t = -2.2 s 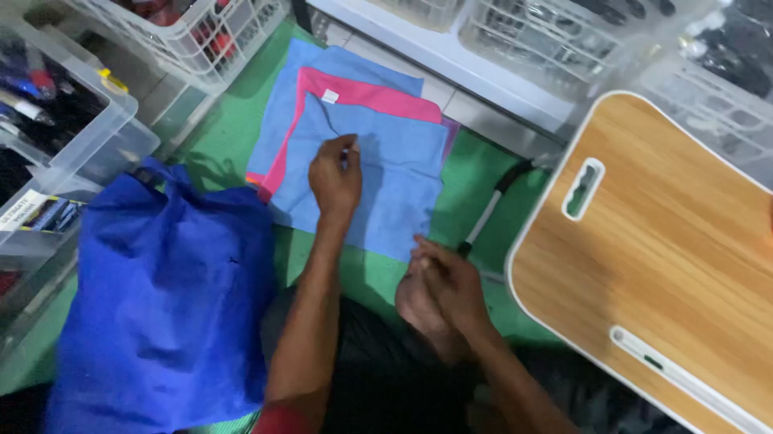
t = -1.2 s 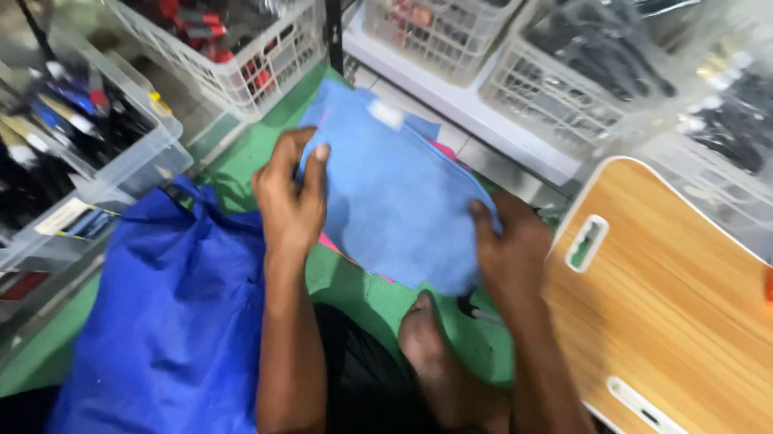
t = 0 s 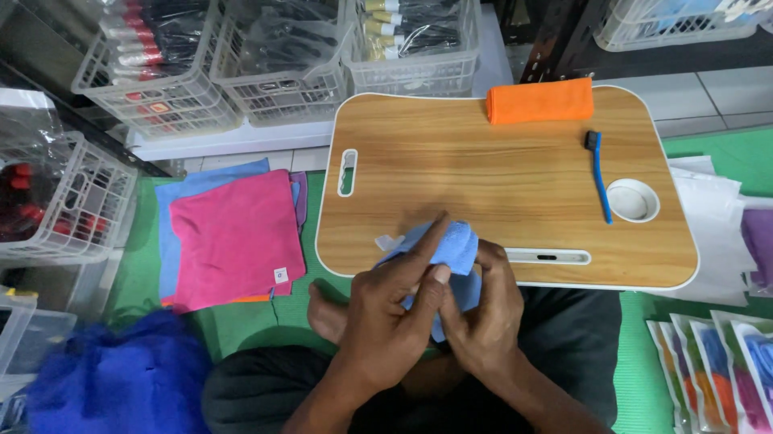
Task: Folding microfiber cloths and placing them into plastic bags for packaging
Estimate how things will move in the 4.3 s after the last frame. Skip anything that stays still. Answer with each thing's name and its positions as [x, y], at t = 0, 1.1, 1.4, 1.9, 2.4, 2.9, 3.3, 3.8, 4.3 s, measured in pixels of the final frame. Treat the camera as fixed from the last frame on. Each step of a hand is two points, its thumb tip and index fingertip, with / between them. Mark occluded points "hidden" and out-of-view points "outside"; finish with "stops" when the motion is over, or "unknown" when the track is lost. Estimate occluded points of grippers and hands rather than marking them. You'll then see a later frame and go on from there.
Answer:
light blue microfiber cloth: [449, 253] [500, 291] [496, 308] [534, 305] [523, 320] [489, 357] [471, 244] [473, 235] [483, 221]
left hand: [440, 282]/[446, 224] [472, 291]/[469, 270] [484, 331]/[485, 275] [404, 326]/[391, 305] [385, 339]/[389, 344] [350, 350]/[346, 342] [395, 178]/[397, 174] [408, 159]/[407, 159] [399, 176]/[406, 160]
right hand: [437, 280]/[460, 248] [523, 300]/[507, 259] [518, 317]/[495, 283] [610, 278]/[609, 267] [622, 311]/[627, 288] [654, 353]/[638, 298] [590, 193]/[588, 192] [569, 172]/[564, 159] [604, 198]/[621, 190]

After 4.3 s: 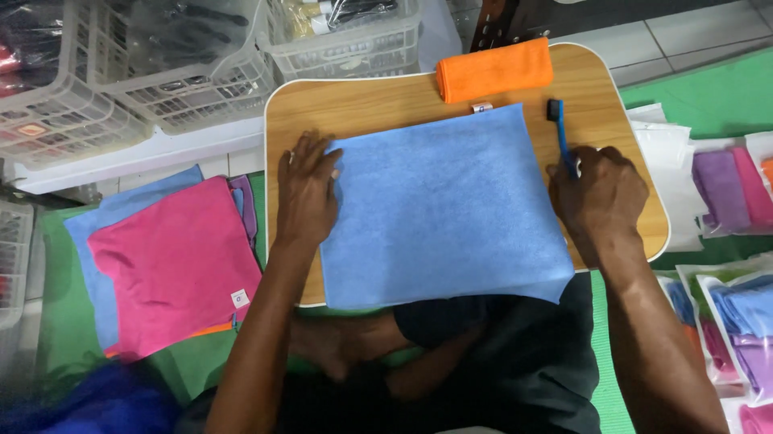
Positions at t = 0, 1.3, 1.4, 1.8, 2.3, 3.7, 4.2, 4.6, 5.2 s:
light blue microfiber cloth: [437, 211] [428, 209] [425, 211] [424, 211] [425, 209] [435, 207] [442, 208] [446, 194] [429, 191]
blue brush with black bristles: [564, 147] [512, 160] [513, 157] [516, 167] [519, 180] [546, 139] [560, 91] [548, 31] [565, 182]
left hand: [338, 173]/[342, 154] [345, 188]/[334, 154] [346, 190]/[334, 155] [345, 187]/[334, 154] [342, 189]/[343, 153] [332, 157]/[334, 130] [335, 165]/[334, 161] [329, 118]/[331, 97] [380, 216]/[373, 179]
right hand: [557, 170]/[573, 158] [528, 172]/[520, 158] [526, 171]/[522, 147] [532, 181]/[522, 168] [532, 191]/[532, 193] [525, 155]/[535, 140] [549, 130]/[547, 129] [531, 69]/[557, 48] [560, 203]/[561, 201]

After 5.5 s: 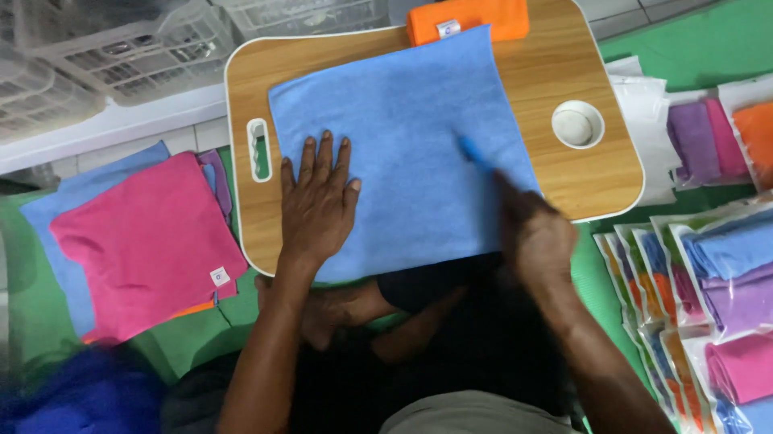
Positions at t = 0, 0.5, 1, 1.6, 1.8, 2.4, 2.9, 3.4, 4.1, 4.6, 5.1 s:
light blue microfiber cloth: [401, 157] [401, 154] [399, 154] [399, 160] [388, 167] [358, 177] [401, 171] [475, 246] [418, 176] [410, 169] [422, 169]
blue brush with black bristles: [488, 169] [532, 184] [596, 213] [526, 220] [358, 224] [288, 47] [502, 249] [709, 208] [505, 70] [427, 136] [348, 154]
left hand: [356, 181]/[345, 142] [355, 180]/[343, 143] [352, 181]/[337, 140] [321, 230]/[308, 194] [337, 264]/[323, 237] [322, 277]/[316, 244] [335, 287]/[329, 267] [307, 377]/[315, 337] [281, 144]/[280, 111] unknown
right hand: [515, 205]/[502, 194] [537, 220]/[543, 211] [609, 249]/[605, 220] [545, 259]/[531, 230] [395, 232]/[364, 227] [318, 63]/[291, 41] [514, 259]/[522, 233] [655, 210]/[662, 190] [499, 91]/[508, 69] [444, 157]/[434, 141] [368, 170]/[350, 139]

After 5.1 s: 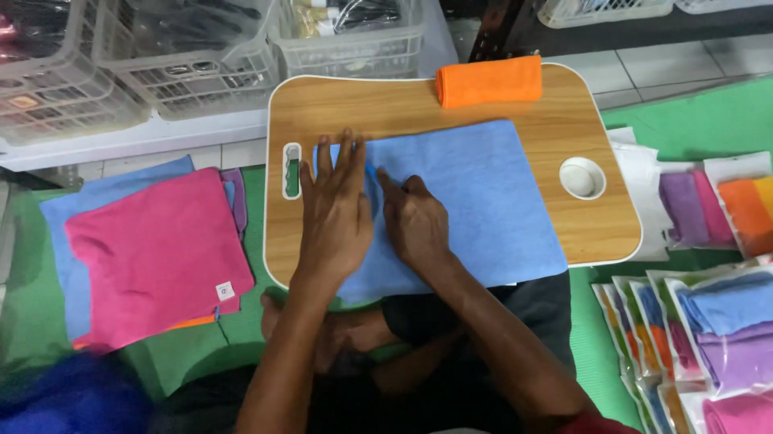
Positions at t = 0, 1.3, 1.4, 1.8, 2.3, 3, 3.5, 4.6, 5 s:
light blue microfiber cloth: [444, 203] [437, 208] [439, 211] [442, 208] [435, 187] [435, 187] [433, 184] [439, 184] [438, 192]
blue brush with black bristles: [377, 183] [565, 147] [541, 133] [527, 113] [428, 153] [488, 183] [532, 195] [609, 225] [638, 249]
left hand: [359, 203]/[366, 148] [345, 178]/[334, 149] [337, 168]/[331, 145] [332, 142]/[326, 144] [385, 180]/[368, 148] [381, 192]/[368, 159] [383, 192]/[364, 157] [416, 236]/[396, 192] [415, 260]/[403, 223]
right hand: [394, 199]/[380, 170] [554, 168]/[562, 155] [539, 158]/[544, 144] [523, 140]/[533, 137] [448, 185]/[438, 169] [510, 218]/[508, 220] [534, 229]/[529, 220] [617, 262]/[614, 235] [644, 282]/[643, 261]

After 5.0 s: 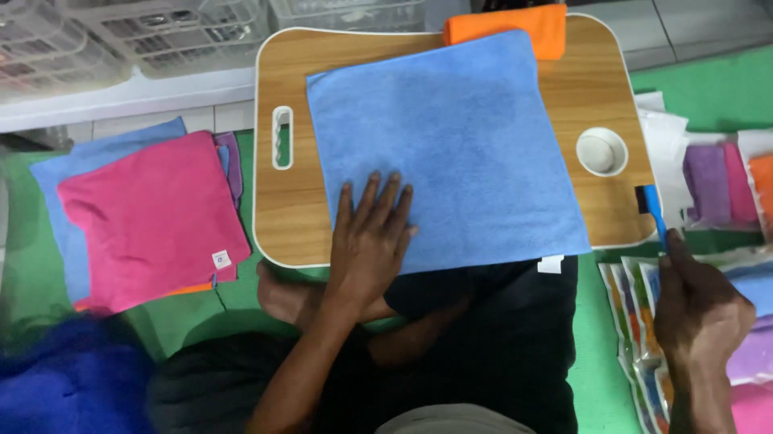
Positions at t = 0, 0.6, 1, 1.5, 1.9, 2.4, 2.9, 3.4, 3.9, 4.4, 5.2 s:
light blue microfiber cloth: [444, 157] [403, 176] [399, 167] [428, 169] [429, 176] [424, 167] [426, 174] [417, 169] [415, 168] [411, 161] [409, 150]
blue brush with black bristles: [661, 227] [335, 142] [430, 66] [602, 144] [595, 143] stops
left hand: [416, 230]/[405, 190] [370, 259]/[368, 238] [365, 269]/[366, 241] [360, 292]/[371, 259] [349, 300]/[362, 265] [328, 293]/[345, 262] [327, 295]/[335, 272] [302, 238]/[304, 220] [300, 249]/[301, 238] [286, 210]/[291, 197] [309, 105]/[308, 104]
right hand: [661, 262]/[663, 239] [377, 143]/[339, 134] [450, 91]/[440, 63] [613, 163]/[618, 152] [578, 235]/[561, 193] [525, 246]/[531, 222] [541, 271]/[537, 258] [540, 210]/[540, 180] [539, 234]/[511, 205] [532, 183]/[533, 170] [486, 90]/[496, 81]

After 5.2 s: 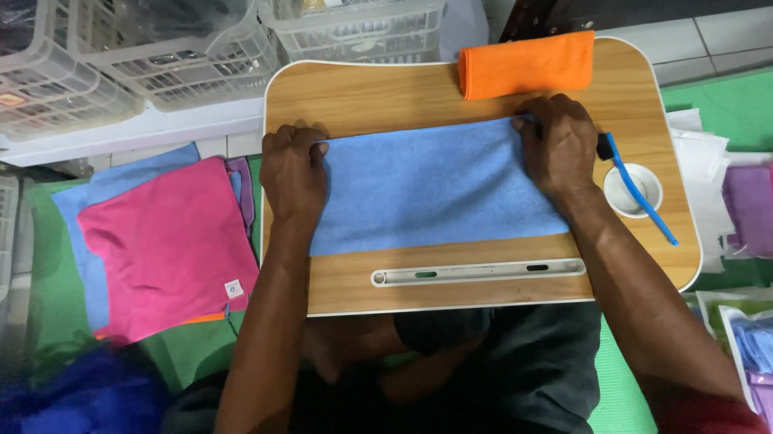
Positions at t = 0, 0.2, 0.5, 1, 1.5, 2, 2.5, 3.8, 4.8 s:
light blue microfiber cloth: [429, 188] [428, 186] [424, 183] [434, 180] [430, 191] [417, 197] [412, 199] [406, 206] [409, 257]
left hand: [323, 146]/[322, 145] [326, 158]/[322, 131] [364, 186]/[355, 150] [419, 210]/[402, 167] [526, 157]/[513, 156] [490, 143]/[480, 150] [486, 156]/[459, 102] [437, 149]/[436, 132] [373, 230]/[343, 181]
right hand: [510, 122]/[522, 112] [513, 141]/[521, 104] [490, 202]/[513, 151] [532, 208]/[558, 204] [548, 213]/[581, 175] [512, 233]/[530, 212] [518, 243]/[507, 211] [466, 247]/[447, 206] [455, 207]/[442, 182]

